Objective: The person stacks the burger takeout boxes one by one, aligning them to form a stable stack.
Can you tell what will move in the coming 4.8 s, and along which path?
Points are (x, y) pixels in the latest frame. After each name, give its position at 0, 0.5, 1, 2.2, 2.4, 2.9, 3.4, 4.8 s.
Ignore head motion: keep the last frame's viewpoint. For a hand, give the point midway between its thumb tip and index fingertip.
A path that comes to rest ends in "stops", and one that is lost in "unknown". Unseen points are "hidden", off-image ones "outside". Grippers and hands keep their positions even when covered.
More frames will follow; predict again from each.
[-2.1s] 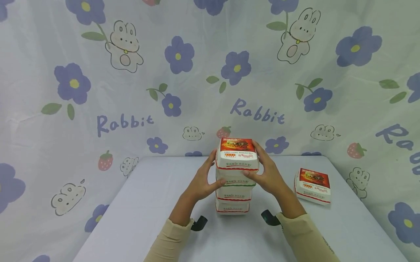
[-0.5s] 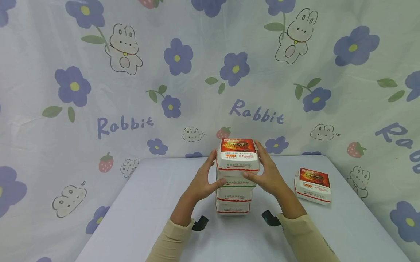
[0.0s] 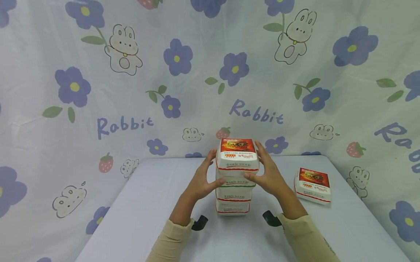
white burger box with red printed lid: (313, 186) (313, 186) (313, 186) (313, 186) (313, 186) (310, 184) (302, 183) (296, 179)
right hand: (243, 158) (246, 158) (254, 160) (296, 168) (301, 170) (307, 178) (300, 182) (298, 184)

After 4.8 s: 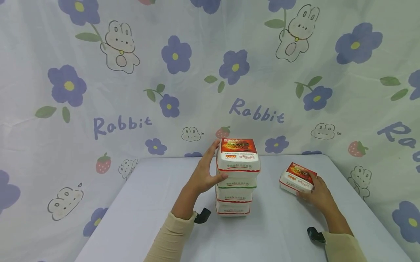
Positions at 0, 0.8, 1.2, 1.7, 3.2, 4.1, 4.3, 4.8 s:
white burger box with red printed lid: (298, 180) (297, 175) (294, 172) (293, 159) (272, 130) (249, 133) (245, 134) (241, 134)
left hand: (216, 157) (216, 156) (216, 156) (215, 154) (221, 151) (221, 149) stops
right hand: (299, 184) (298, 179) (293, 174) (294, 160) (273, 130) (250, 133) (246, 134) (242, 133)

